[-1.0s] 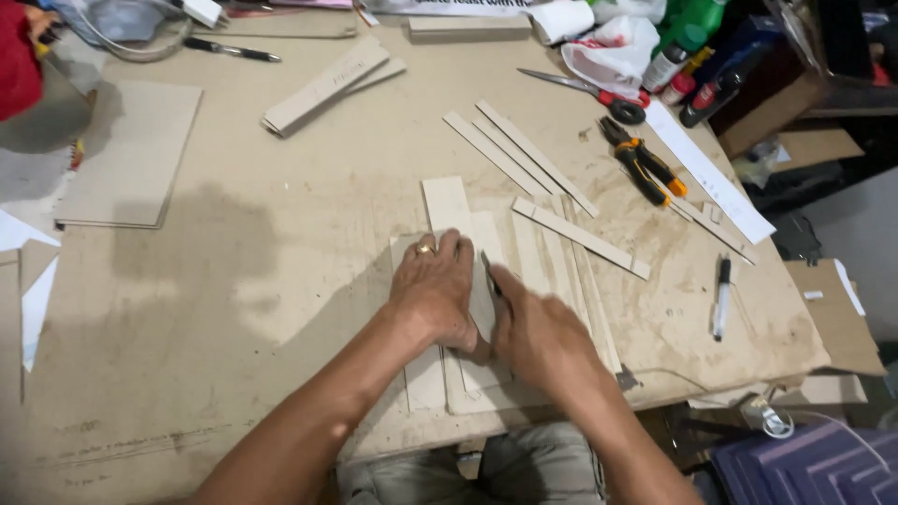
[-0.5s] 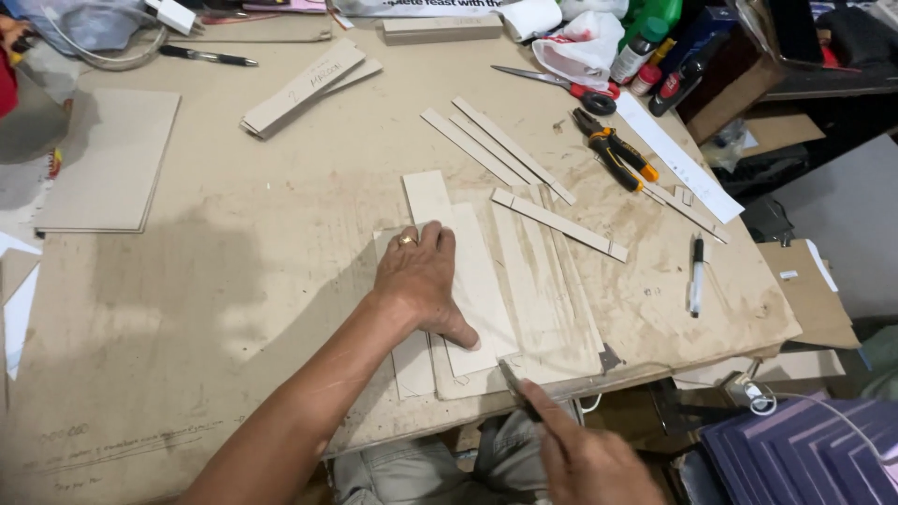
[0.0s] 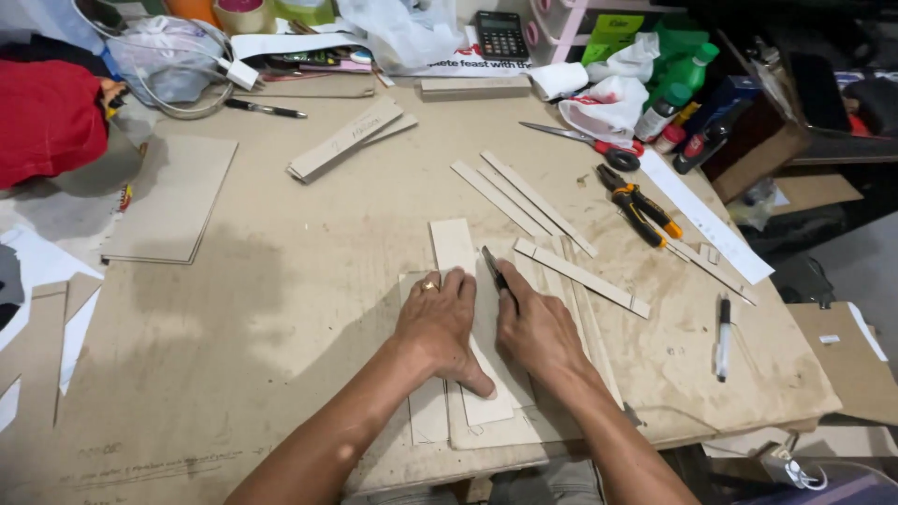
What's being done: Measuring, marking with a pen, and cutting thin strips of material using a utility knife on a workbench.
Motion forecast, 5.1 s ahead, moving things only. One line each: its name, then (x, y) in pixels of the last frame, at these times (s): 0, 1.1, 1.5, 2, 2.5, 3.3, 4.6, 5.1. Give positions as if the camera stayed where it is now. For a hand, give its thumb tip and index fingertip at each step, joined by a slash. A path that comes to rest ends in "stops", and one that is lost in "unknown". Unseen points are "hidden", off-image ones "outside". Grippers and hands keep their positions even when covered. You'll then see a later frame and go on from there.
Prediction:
utility knife: (498, 278) (564, 343) (602, 356) (649, 375) (648, 374) (695, 304) hidden hidden
wide cardboard strip: (470, 320) (470, 320) (469, 312) (376, 300) (247, 341) stops
medium-width cardboard strip: (498, 325) (498, 325) (544, 328) (561, 335) stops
narrow cardboard offcut: hidden hidden hidden (413, 317) (413, 317) (391, 320) (303, 303) (277, 295)
bunch of thin cardboard strips: (519, 201) (519, 201) (519, 201) (519, 201) (519, 201) (519, 201) hidden (341, 262)
left hand: (490, 398)/(469, 284) (494, 401)/(469, 281) (518, 393)/(461, 318) (383, 386)/(348, 321) (385, 381)/(338, 331) (407, 371)/(395, 347) (346, 344)/(349, 328) (315, 332)/(359, 316)
right hand: (506, 297)/(498, 263) (539, 370)/(572, 316) (564, 373)/(603, 323) (611, 396)/(634, 361) (610, 396)/(631, 361) (653, 319)/(661, 287) unknown

